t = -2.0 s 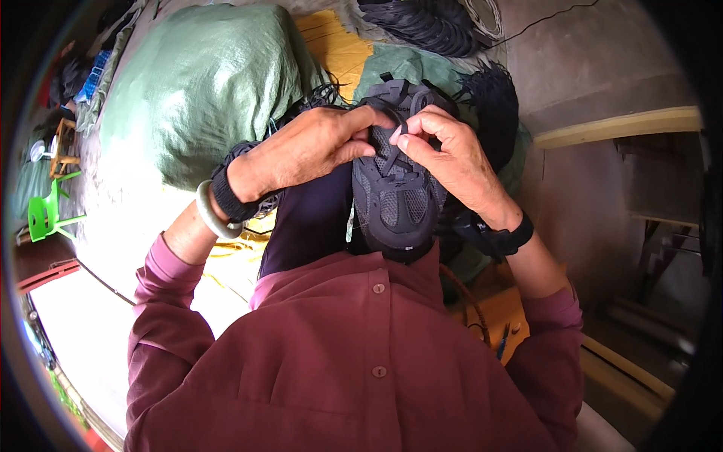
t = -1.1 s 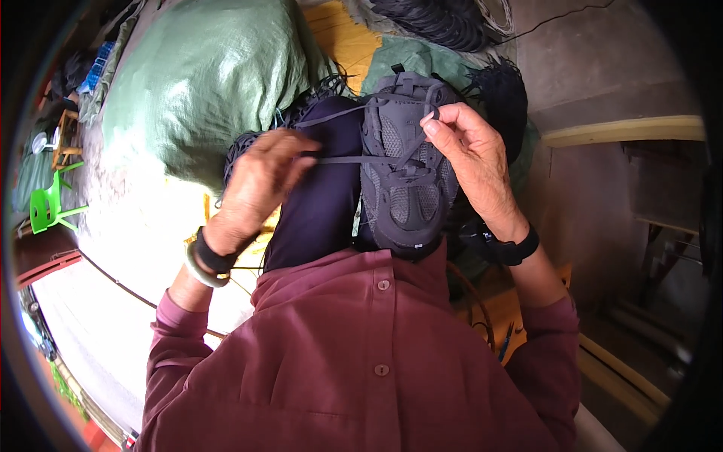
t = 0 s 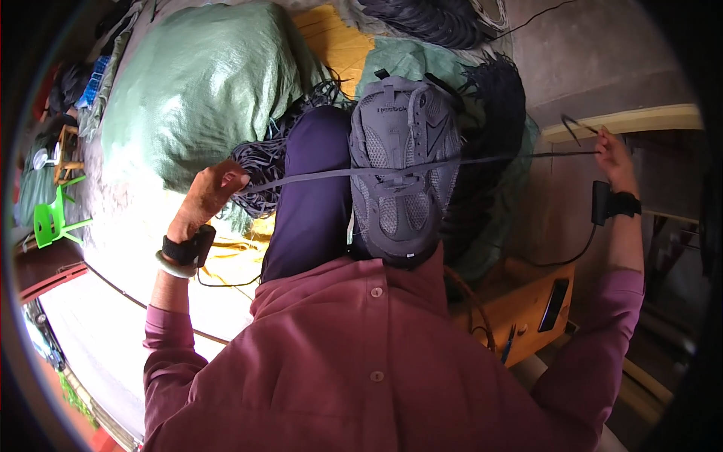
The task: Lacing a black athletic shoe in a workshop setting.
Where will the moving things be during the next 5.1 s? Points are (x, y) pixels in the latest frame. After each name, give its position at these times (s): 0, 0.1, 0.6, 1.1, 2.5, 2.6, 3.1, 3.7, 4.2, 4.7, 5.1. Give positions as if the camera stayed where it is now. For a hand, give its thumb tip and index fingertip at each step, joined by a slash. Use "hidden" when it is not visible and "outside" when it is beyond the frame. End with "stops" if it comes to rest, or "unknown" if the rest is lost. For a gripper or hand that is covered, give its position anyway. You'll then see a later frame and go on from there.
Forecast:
black shoelace: (401, 172) (394, 172) (400, 171) (430, 168) (427, 170) (427, 169) (427, 168) (422, 171) (419, 169) (416, 172) (408, 170)
left hand: (246, 179)/(242, 176) (239, 178)/(237, 174) (362, 145)/(370, 136) (387, 160)/(399, 145) (396, 161)/(404, 144) (395, 162)/(405, 146) (398, 167)/(405, 151) (399, 168)/(404, 153) (405, 169)/(413, 160) (405, 168)/(415, 153) (383, 138)/(387, 130)
right hand: (601, 129)/(598, 129) (603, 132)/(600, 132) (561, 132)/(562, 119) (513, 128)/(491, 122) (452, 170)/(443, 170) (452, 167)/(441, 166) (441, 174)/(437, 170) (434, 173)/(443, 174) (422, 170)/(436, 172) stops

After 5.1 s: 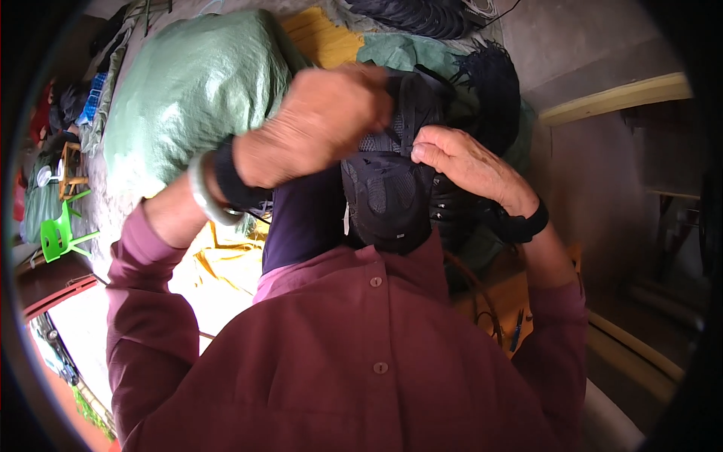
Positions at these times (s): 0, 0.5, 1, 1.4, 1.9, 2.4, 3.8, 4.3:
black shoelace: (398, 154) (389, 150) (389, 154) (392, 153) (389, 153) (388, 155) (385, 158) (313, 169)
left hand: (370, 124)/(372, 115) (127, 116)/(125, 119) (333, 152)/(337, 135) (344, 152)/(342, 141) (354, 148)/(349, 151) (338, 148)/(333, 151) (350, 170)/(346, 158) (276, 185)/(270, 190)
right hand: (417, 151)/(424, 157) (430, 146)/(428, 155) (447, 156)/(443, 158) (446, 181)/(448, 173) (447, 134)/(438, 123) (444, 130)/(430, 127) (420, 148)/(409, 137) (338, 140)/(330, 134)

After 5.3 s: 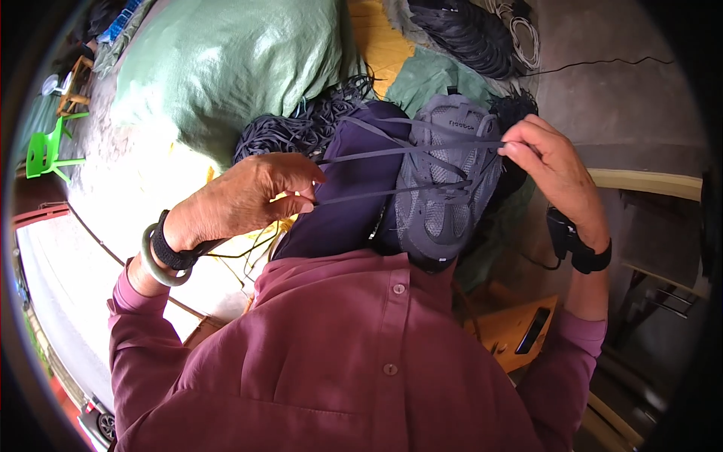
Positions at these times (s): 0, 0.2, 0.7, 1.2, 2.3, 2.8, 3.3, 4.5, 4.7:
black athletic shoe: (447, 181) (447, 181) (447, 181) (441, 190) (437, 189) (434, 191) (437, 191) (445, 178) (442, 179)
black shoelace: (429, 172) (435, 174) (433, 177) (435, 175) (428, 174) (427, 171) (426, 171) (445, 175) (443, 176)
left hand: (312, 214)/(306, 208) (304, 216)/(302, 209) (253, 196)/(252, 196) (426, 174)/(436, 159) (413, 182)/(408, 183) (409, 181)/(406, 180) (416, 183)/(409, 188) (399, 169)/(394, 165) (384, 170)/(388, 157)
right hand: (508, 147)/(511, 149) (536, 152)/(535, 161) (536, 164)/(533, 170) (445, 170)/(445, 169) (443, 182)/(444, 176) (438, 181)/(440, 177) (438, 180)/(439, 176) (584, 129)/(582, 131) (592, 132)/(581, 131)

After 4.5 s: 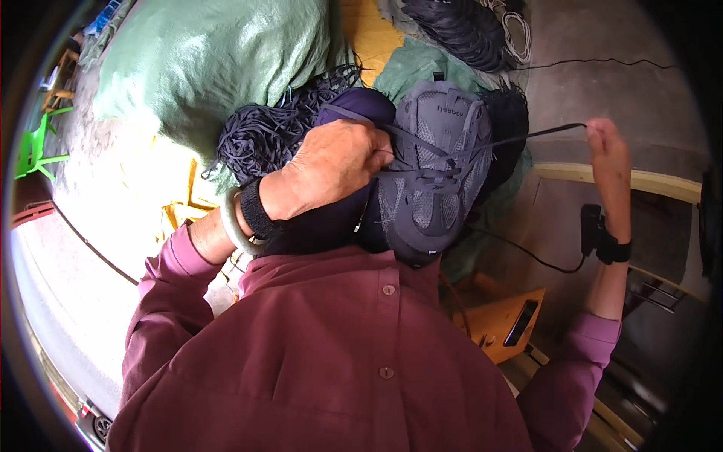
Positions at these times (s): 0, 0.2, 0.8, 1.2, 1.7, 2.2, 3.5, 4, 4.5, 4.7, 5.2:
black shoelace: (436, 168) (435, 170) (432, 171) (434, 179) (429, 175) (420, 167) (445, 171) (453, 171) (452, 176) (438, 167) (432, 167)
left hand: (388, 162)/(384, 158) (374, 163)/(378, 150) (371, 187)/(371, 182) (375, 198)/(382, 183) (395, 192)/(400, 150) (381, 145)/(381, 123) (441, 147)/(453, 138) (445, 161)/(457, 153) (435, 153)/(448, 149) (311, 65)/(326, 55) (284, 98)/(299, 88)
right hand: (579, 127)/(576, 129) (587, 131)/(576, 128) (570, 116)/(559, 96) (665, 169)/(660, 161) unknown

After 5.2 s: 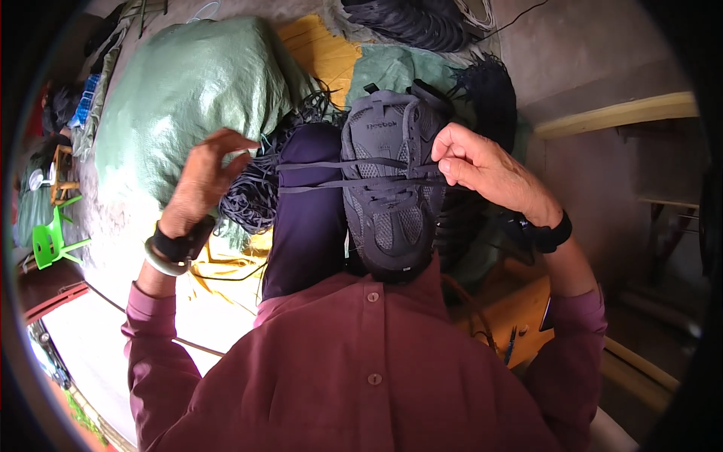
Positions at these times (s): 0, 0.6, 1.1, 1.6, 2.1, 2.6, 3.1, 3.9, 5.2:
black shoelace: (389, 181) (389, 179) (394, 179) (387, 179) (384, 178) (371, 177) (385, 176) (374, 176) (381, 174)
left hand: (241, 159)/(250, 146) (347, 171)/(343, 163) (351, 174)/(346, 178) (245, 169)/(247, 171) (195, 148)/(196, 156) (119, 125)/(138, 146) (207, 130)/(202, 139) (324, 187)/(324, 184) (243, 223)/(244, 221)
right hand: (443, 163)/(440, 171) (441, 187)/(442, 177) (472, 136)/(451, 133) (426, 177)/(423, 160) (423, 183)/(420, 162) (422, 170)/(415, 155) (412, 163)/(416, 158) (392, 152)/(392, 147) (461, 126)/(463, 129)

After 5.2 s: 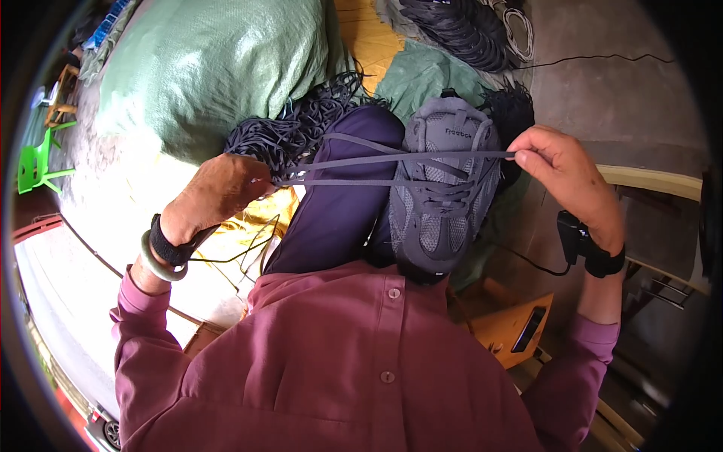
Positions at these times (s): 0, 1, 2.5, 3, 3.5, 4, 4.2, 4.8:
black athletic shoe: (442, 188) (437, 189) (432, 193) (434, 185) (424, 175) (442, 182) (443, 183) (431, 192)
black shoelace: (435, 175) (419, 175) (420, 176) (441, 176) (436, 174) (443, 167) (456, 166) (435, 190)
left hand: (263, 186)/(263, 183) (398, 184)/(396, 182) (406, 181)/(399, 176) (397, 178)/(392, 172) (402, 185)/(390, 178) (395, 170)/(418, 146) (391, 174)/(414, 146) (391, 144)/(412, 124)
right hand: (519, 155)/(517, 157) (446, 182)/(448, 183) (436, 177)/(437, 174) (651, 151)/(648, 150) (695, 217)/(696, 200) (637, 170)/(632, 159) (572, 144)/(561, 136) (469, 136)/(467, 129)

